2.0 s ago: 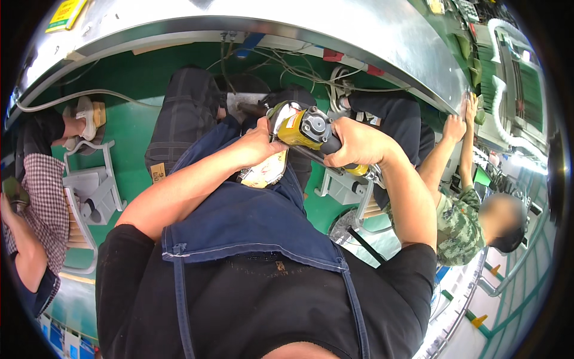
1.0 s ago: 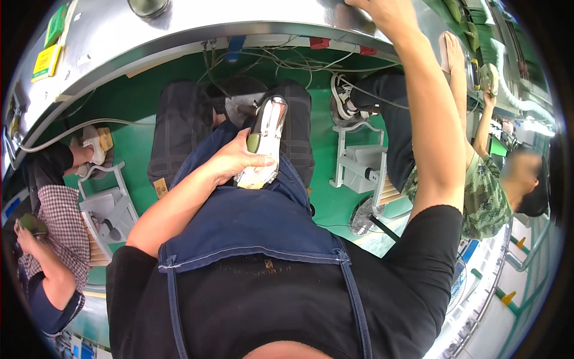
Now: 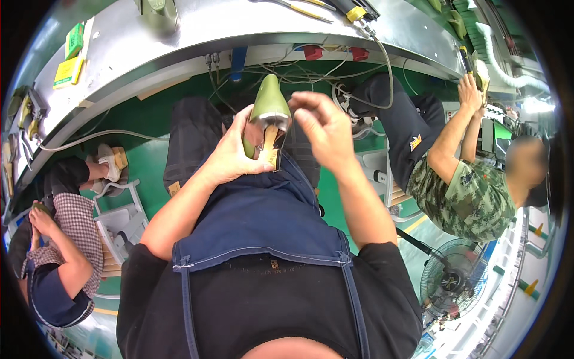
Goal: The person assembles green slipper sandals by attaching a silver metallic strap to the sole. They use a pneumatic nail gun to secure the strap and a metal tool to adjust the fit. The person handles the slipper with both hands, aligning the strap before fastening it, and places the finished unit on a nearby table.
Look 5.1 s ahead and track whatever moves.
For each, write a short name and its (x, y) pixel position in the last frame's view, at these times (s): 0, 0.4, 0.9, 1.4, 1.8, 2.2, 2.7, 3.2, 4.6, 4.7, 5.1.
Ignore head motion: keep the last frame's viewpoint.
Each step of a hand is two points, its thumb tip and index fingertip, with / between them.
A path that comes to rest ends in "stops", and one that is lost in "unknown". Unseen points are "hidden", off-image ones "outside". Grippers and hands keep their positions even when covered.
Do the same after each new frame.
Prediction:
green shoe last with sandal: (268, 121) (259, 134) (246, 145) (252, 161) (262, 149) (269, 155) (267, 146) (260, 159) outside outside outside
green shoe last with sandal: (159, 14) (159, 14) (159, 14) (159, 14) (159, 14) (159, 14) (159, 14) (159, 14) (159, 14) (96, 1) outside
left hand: (273, 169)/(259, 107) (267, 146)/(254, 89) (259, 150)/(246, 93) (262, 166)/(252, 111) (264, 191)/(259, 132) (271, 194)/(272, 145) (270, 190)/(262, 134) (262, 206)/(257, 126) (194, 26)/outside (188, 29)/outside (145, 4)/(111, 6)
right hand: (297, 111)/(294, 96) (282, 147)/(280, 132) (264, 187)/(273, 171) (262, 203)/(274, 192) (274, 173)/(284, 166) (277, 147)/(288, 144) (252, 185)/(273, 107) (247, 191)/(266, 123) (216, 46)/(225, 16) (204, 28)/outside (145, 9)/outside

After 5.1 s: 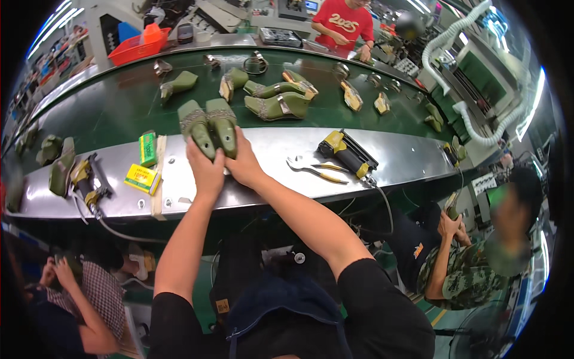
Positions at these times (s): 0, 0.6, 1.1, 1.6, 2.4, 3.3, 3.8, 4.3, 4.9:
green shoe last with sandal: (222, 127) (202, 99) (187, 95) stops
green shoe last with sandal: (196, 129) (179, 104) (177, 96) (167, 106) stops
green shoe last with sandal: (300, 83) (300, 83) (300, 83) (294, 84) (232, 141) (243, 175) (247, 173) (243, 158) (243, 158)
silver metallic strap loop: (256, 66) (256, 66) (256, 66) (256, 66) (256, 66) (240, 67) (238, 57) (217, 98) (188, 109)
silver metallic strap loop: (257, 57) (257, 57) (257, 57) (257, 57) (257, 57) (243, 55) (246, 50) (229, 92) (284, 122)
left hand: (220, 150)/(190, 137) (195, 110)/(175, 103) (207, 107)/(194, 88) (233, 117)/(231, 96) (223, 102)/(229, 101) (251, 141)/(255, 123) (255, 138)/(259, 120) (222, 99)/(230, 96) (180, 99)/(186, 100)
right hand: (221, 156)/(238, 127) (199, 121)/(213, 98) (215, 105)/(220, 92) (299, 94)/(309, 95) (273, 125)/(260, 117) (242, 70)/(244, 62) (247, 57)/(244, 56) (237, 120)/(228, 113) (296, 104)/(291, 100)

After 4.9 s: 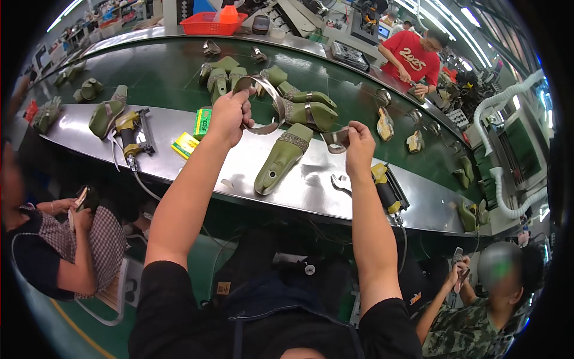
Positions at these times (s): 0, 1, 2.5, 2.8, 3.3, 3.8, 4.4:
silver metallic strap loop: (260, 104) (278, 137) (242, 154) (244, 148) stops
silver metallic strap loop: (336, 141) (336, 146) (350, 153) (345, 143) (309, 150) (313, 192) (316, 156)
left hand: (249, 90)/(254, 92) (267, 104)/(274, 106) (242, 136)/(230, 125) (242, 125)/(227, 107) (301, 118)/(299, 120) (322, 163)/(330, 152) (297, 155)/(302, 149)
right hand: (351, 128)/(348, 122) (336, 164)/(339, 139) (353, 161)/(358, 156) (359, 145)/(353, 146) (326, 160)/(326, 152) (325, 169)/(324, 158) (341, 156)/(338, 142)

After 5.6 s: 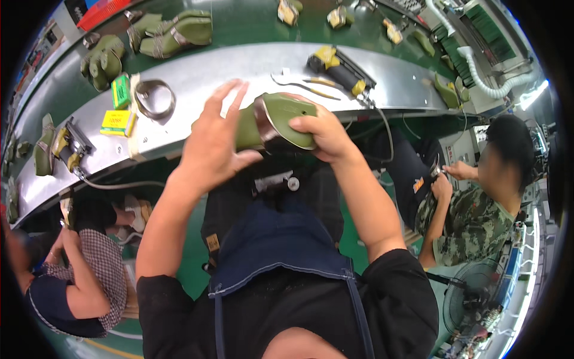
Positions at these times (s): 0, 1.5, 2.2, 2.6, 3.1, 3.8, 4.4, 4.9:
green shoe last with sandal: (269, 123) (290, 205) stops
silver metallic strap loop: (269, 126) (289, 171) (286, 169) (288, 167) (297, 167) stops
left hand: (251, 155)/(247, 91) (283, 167)/(287, 169) (278, 165)/(281, 171) (288, 170)/(287, 167) (291, 173)/(294, 164) stops
right hand: (292, 124)/(274, 99) (296, 176)/(295, 173) (288, 164)/(283, 163) (292, 165)/(290, 163) (300, 173)/(302, 168) (300, 176)/(300, 170) (300, 174)/(300, 171) (297, 173)/(298, 173)

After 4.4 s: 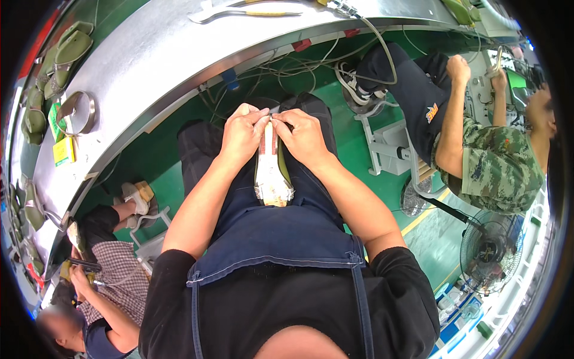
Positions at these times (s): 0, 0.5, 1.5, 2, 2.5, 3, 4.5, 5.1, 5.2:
silver metallic strap loop: (270, 115) (271, 113) (258, 134) (261, 138) (284, 139) (288, 144) (285, 148) (281, 160) (282, 160)
yellow-handled metal pliers: (242, 11) (242, 11) (242, 11) (242, 11) (234, 34) (309, 153) (306, 161) (300, 166) (299, 167)
left hand: (266, 118)/(267, 111) (265, 119)/(266, 111) (277, 165)/(272, 155) (280, 167)/(270, 154) (281, 167)/(260, 133) (279, 168)/(261, 134) (281, 168)/(261, 133) (276, 165)/(272, 147) (278, 157)/(273, 154)
right hand: (276, 122)/(276, 117) (274, 119)/(276, 118) (269, 151)/(267, 157) (274, 115)/(286, 106) (246, 58)/(248, 23) (329, 168)/(324, 155) (317, 171)/(322, 168) (317, 181)/(316, 175) (316, 181)/(315, 174)

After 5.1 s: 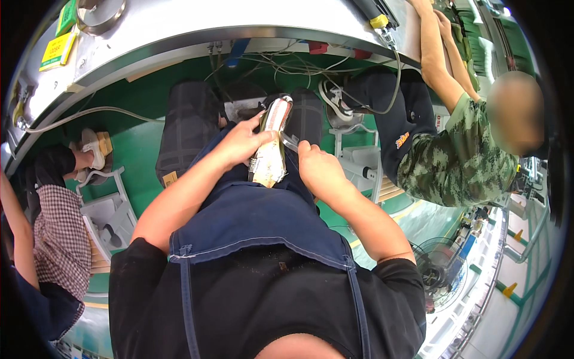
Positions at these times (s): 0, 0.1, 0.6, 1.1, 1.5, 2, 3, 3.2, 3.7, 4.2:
silver metallic strap loop: (281, 133) (281, 133) (282, 124) (279, 126) (285, 127) (279, 122) stops
yellow-handled metal pliers: (294, 144) (293, 145) (301, 130) (286, 130) (293, 134) (291, 127) (294, 134) (296, 135) (285, 135) (374, 5)
left hand: (278, 134)/(272, 121) (282, 127)/(271, 127) (274, 128)/(258, 124) (275, 144)/(265, 125) (276, 147)/(264, 114) (277, 145)/(266, 110) (282, 86)/(297, 101) (283, 87)/(297, 102) (273, 114)/(277, 120) (273, 122)/(272, 122)
right hand: (307, 161)/(309, 155) (306, 162)/(307, 155) (309, 151)/(306, 127) (292, 146)/(287, 115) (294, 147)/(294, 129) (307, 140)/(302, 131) (309, 141)/(302, 135) (314, 140)/(305, 133) (310, 140)/(305, 132) (368, 14)/(376, 3)

